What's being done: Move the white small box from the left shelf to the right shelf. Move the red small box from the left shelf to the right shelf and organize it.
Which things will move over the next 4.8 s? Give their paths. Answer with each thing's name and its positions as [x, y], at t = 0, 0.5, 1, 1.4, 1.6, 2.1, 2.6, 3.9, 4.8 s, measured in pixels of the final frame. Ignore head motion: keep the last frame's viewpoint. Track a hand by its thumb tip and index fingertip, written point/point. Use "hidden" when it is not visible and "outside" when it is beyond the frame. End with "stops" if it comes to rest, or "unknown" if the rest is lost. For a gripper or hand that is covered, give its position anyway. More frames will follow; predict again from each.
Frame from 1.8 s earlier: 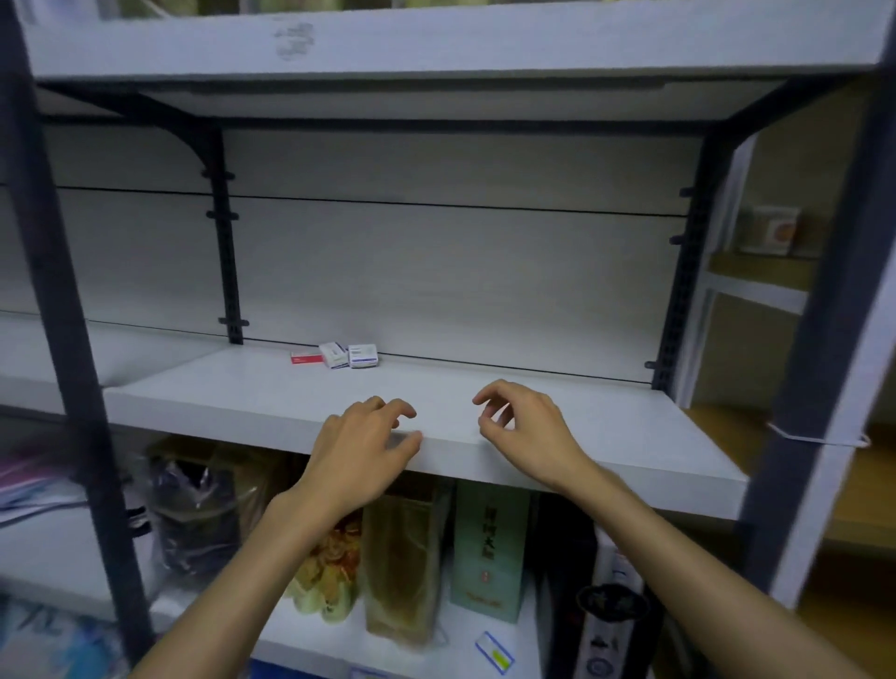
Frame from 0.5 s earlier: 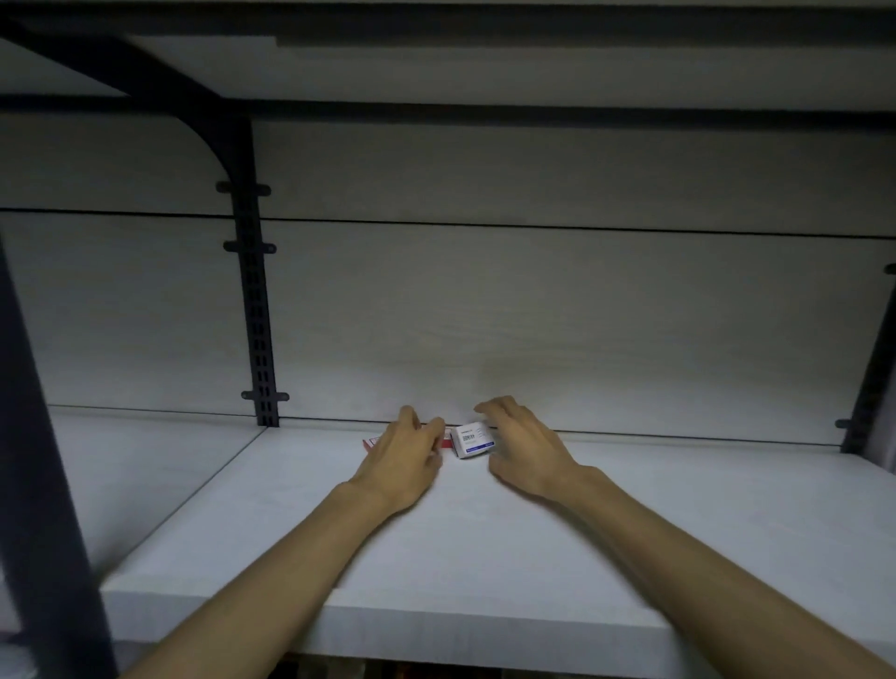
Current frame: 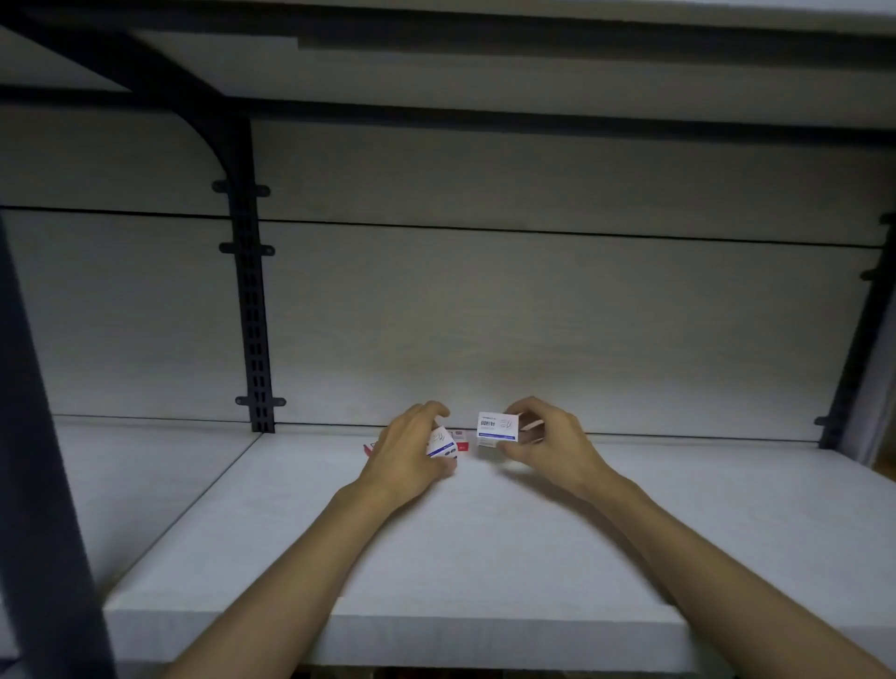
white and blue small box: [441, 444] [544, 470] [864, 595] outside outside outside outside outside hidden
white and blue small box: [498, 428] [632, 476] outside outside outside outside outside outside hidden
left hand: [455, 463]/[445, 417] [581, 500]/[554, 459] outside/[869, 575] outside outside outside outside outside outside
right hand: [502, 449]/[505, 423] [637, 501]/[634, 462] outside outside outside outside outside outside outside

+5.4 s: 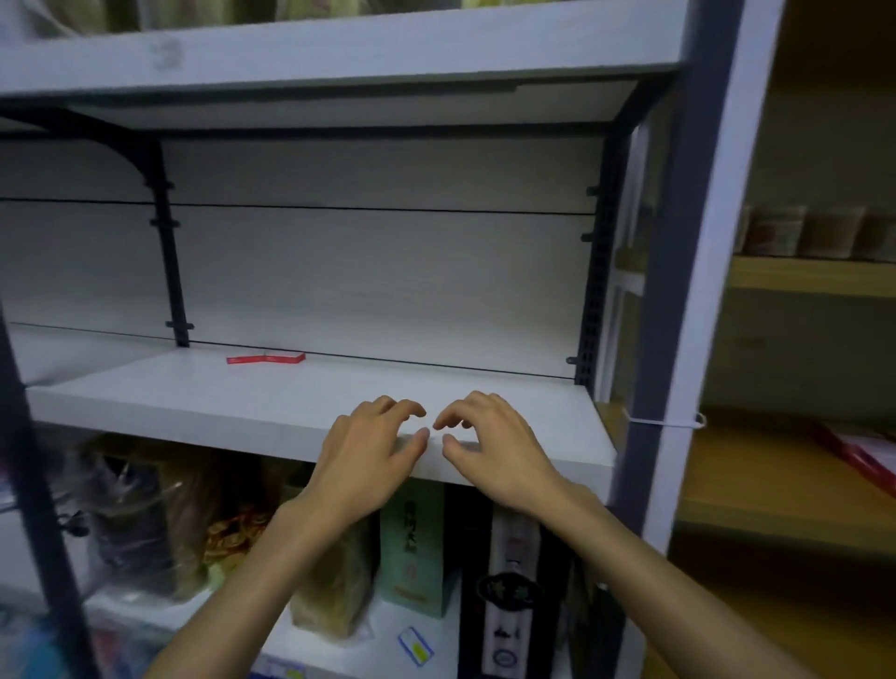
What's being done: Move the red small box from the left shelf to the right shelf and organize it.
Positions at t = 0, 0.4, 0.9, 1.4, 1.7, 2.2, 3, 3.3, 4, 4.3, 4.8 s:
red and white small box: [246, 358] [246, 358] [246, 358] [240, 353] [248, 358] [251, 361] [254, 341] [284, 363] [566, 490] [757, 517] outside
red and white small box: [286, 357] [286, 357] [286, 357] [286, 357] [285, 359] [296, 366] [295, 346] [339, 376] [658, 508] [872, 539] outside
left hand: [427, 425]/[424, 405] [311, 379]/[315, 374] [232, 368]/[233, 355] [243, 361]/[236, 360] [239, 363]/[240, 360] [244, 366]/[251, 361] [243, 357]/[253, 338] [273, 376]/[285, 353] [552, 519]/[557, 476] [752, 543]/[741, 494] outside
right hand: [444, 434]/[434, 422] [340, 388]/[339, 375] [293, 377]/[296, 368] [286, 362]/[294, 348] [279, 363]/[292, 351] [287, 366]/[300, 362] [285, 356]/[294, 338] [328, 390]/[338, 365] [656, 539]/[662, 487] [890, 580]/[878, 519] outside

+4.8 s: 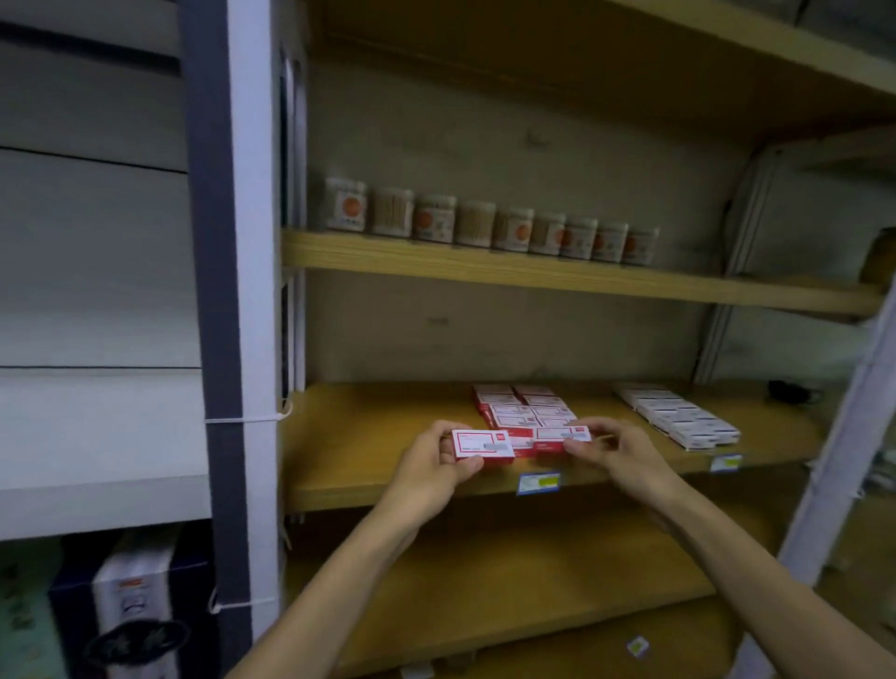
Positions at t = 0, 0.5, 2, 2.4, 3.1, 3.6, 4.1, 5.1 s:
red and white small box: [483, 445] [526, 426] [523, 435] [526, 439] [517, 446] stops
left hand: [478, 460]/[473, 432] [526, 430]/[514, 409] [523, 444]/[505, 421] [526, 447]/[512, 429] [538, 460]/[526, 440] [536, 464]/[521, 439] [490, 407]/[467, 417] [528, 433]/[488, 412]
right hand: [564, 442]/[565, 424] [577, 437]/[582, 420] [581, 448]/[583, 424] [588, 453]/[587, 430] [566, 461]/[552, 441] [560, 457]/[546, 433] [585, 402]/[594, 420] [554, 410]/[553, 413]

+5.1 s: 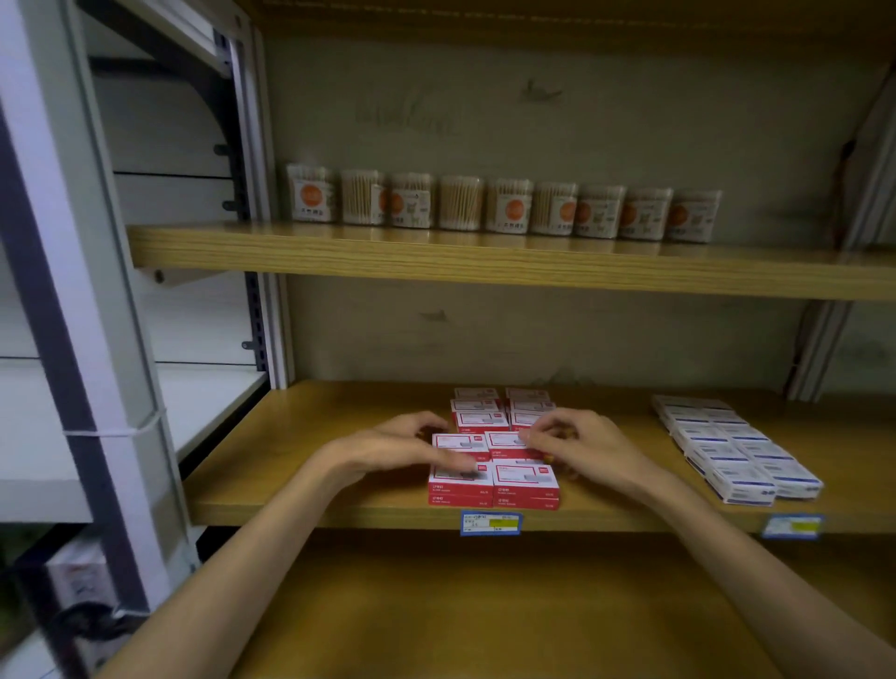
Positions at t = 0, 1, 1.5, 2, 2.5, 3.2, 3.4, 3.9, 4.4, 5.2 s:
left hand: [474, 462]/[452, 428] [481, 509]/[474, 442] [466, 512]/[442, 421] [450, 507]/[454, 472] [461, 498]/[437, 440] [477, 490]/[463, 435] [479, 501]/[460, 433] [475, 497]/[459, 444] [461, 505]/[457, 448] [455, 469]/[443, 431]
right hand: [521, 434]/[529, 435] [513, 508]/[508, 445] [538, 513]/[529, 435] [552, 512]/[535, 447] [554, 512]/[533, 445] [556, 510]/[538, 450] [524, 509]/[508, 438] [509, 510]/[494, 442] [543, 508]/[517, 447] [540, 462]/[535, 436]

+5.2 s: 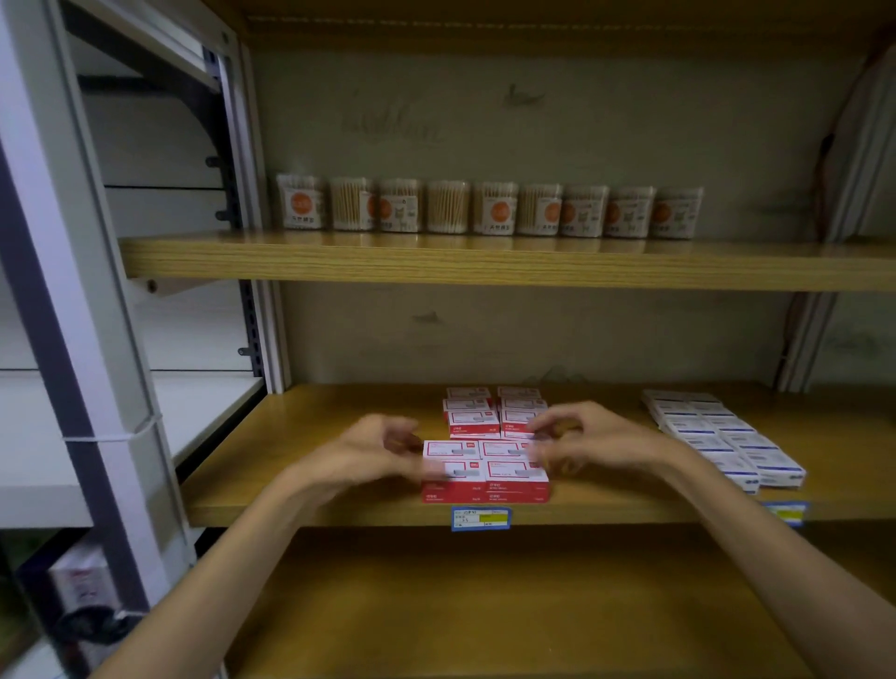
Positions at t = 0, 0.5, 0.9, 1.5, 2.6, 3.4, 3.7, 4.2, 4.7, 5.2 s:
red and white small box: [473, 419] [475, 419] [451, 426] [454, 433] stops
red and white small box: [521, 417] [524, 419] [503, 426] [501, 433] stops
red and white small box: [468, 405] [468, 405] [468, 405] [468, 405] [468, 405] [465, 410] [458, 415] stops
red and white small box: [524, 405] [524, 405] [524, 405] [524, 405] [524, 405] [510, 408] [501, 413] stops
left hand: [444, 466]/[433, 430] [460, 418]/[449, 424] [436, 421]/[423, 426] [443, 426]/[437, 434] [435, 391]/[426, 401] [450, 404]/[440, 414] [442, 407]/[433, 412] [442, 407]/[442, 413] [441, 410]/[442, 418] [431, 386]/[435, 386]
right hand: [527, 457]/[523, 432] [542, 420]/[550, 433] [518, 431]/[527, 438] [504, 429]/[500, 431] [555, 392]/[558, 402] [516, 404]/[532, 424] [507, 405]/[526, 414] [503, 408]/[512, 411] [505, 417]/[504, 413] [537, 385]/[535, 377]

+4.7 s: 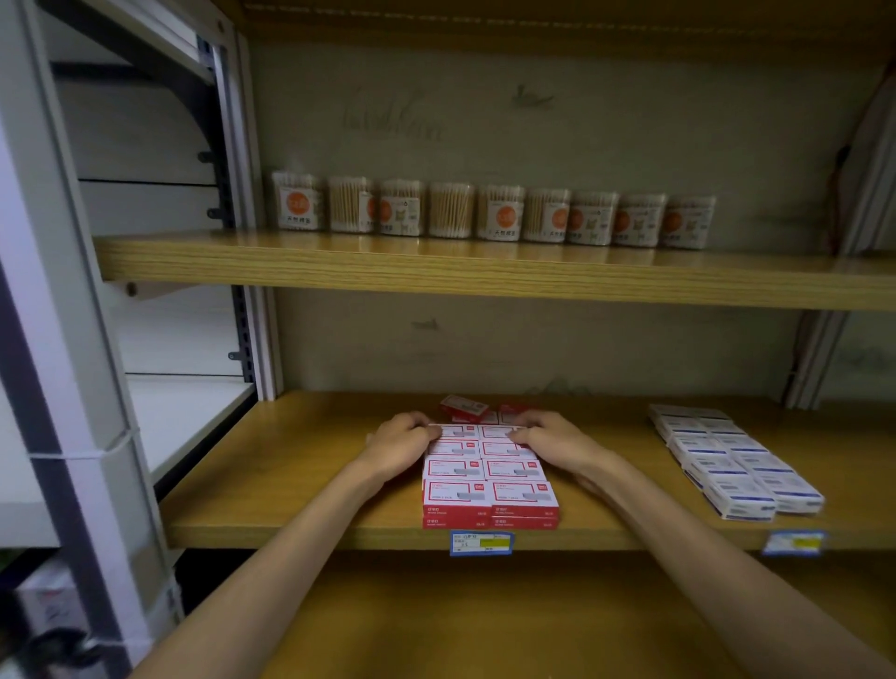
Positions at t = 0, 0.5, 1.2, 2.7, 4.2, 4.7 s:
left hand: [440, 423]/[440, 432] [430, 398]/[434, 397] [465, 393]/[454, 402] [430, 381]/[439, 394] [427, 386]/[429, 393] [456, 419]/[428, 395]
right hand: [507, 432]/[505, 428] [541, 399]/[539, 389] [539, 405]/[536, 400] [513, 399]/[508, 411] [514, 402]/[533, 407] [524, 420]/[543, 413]

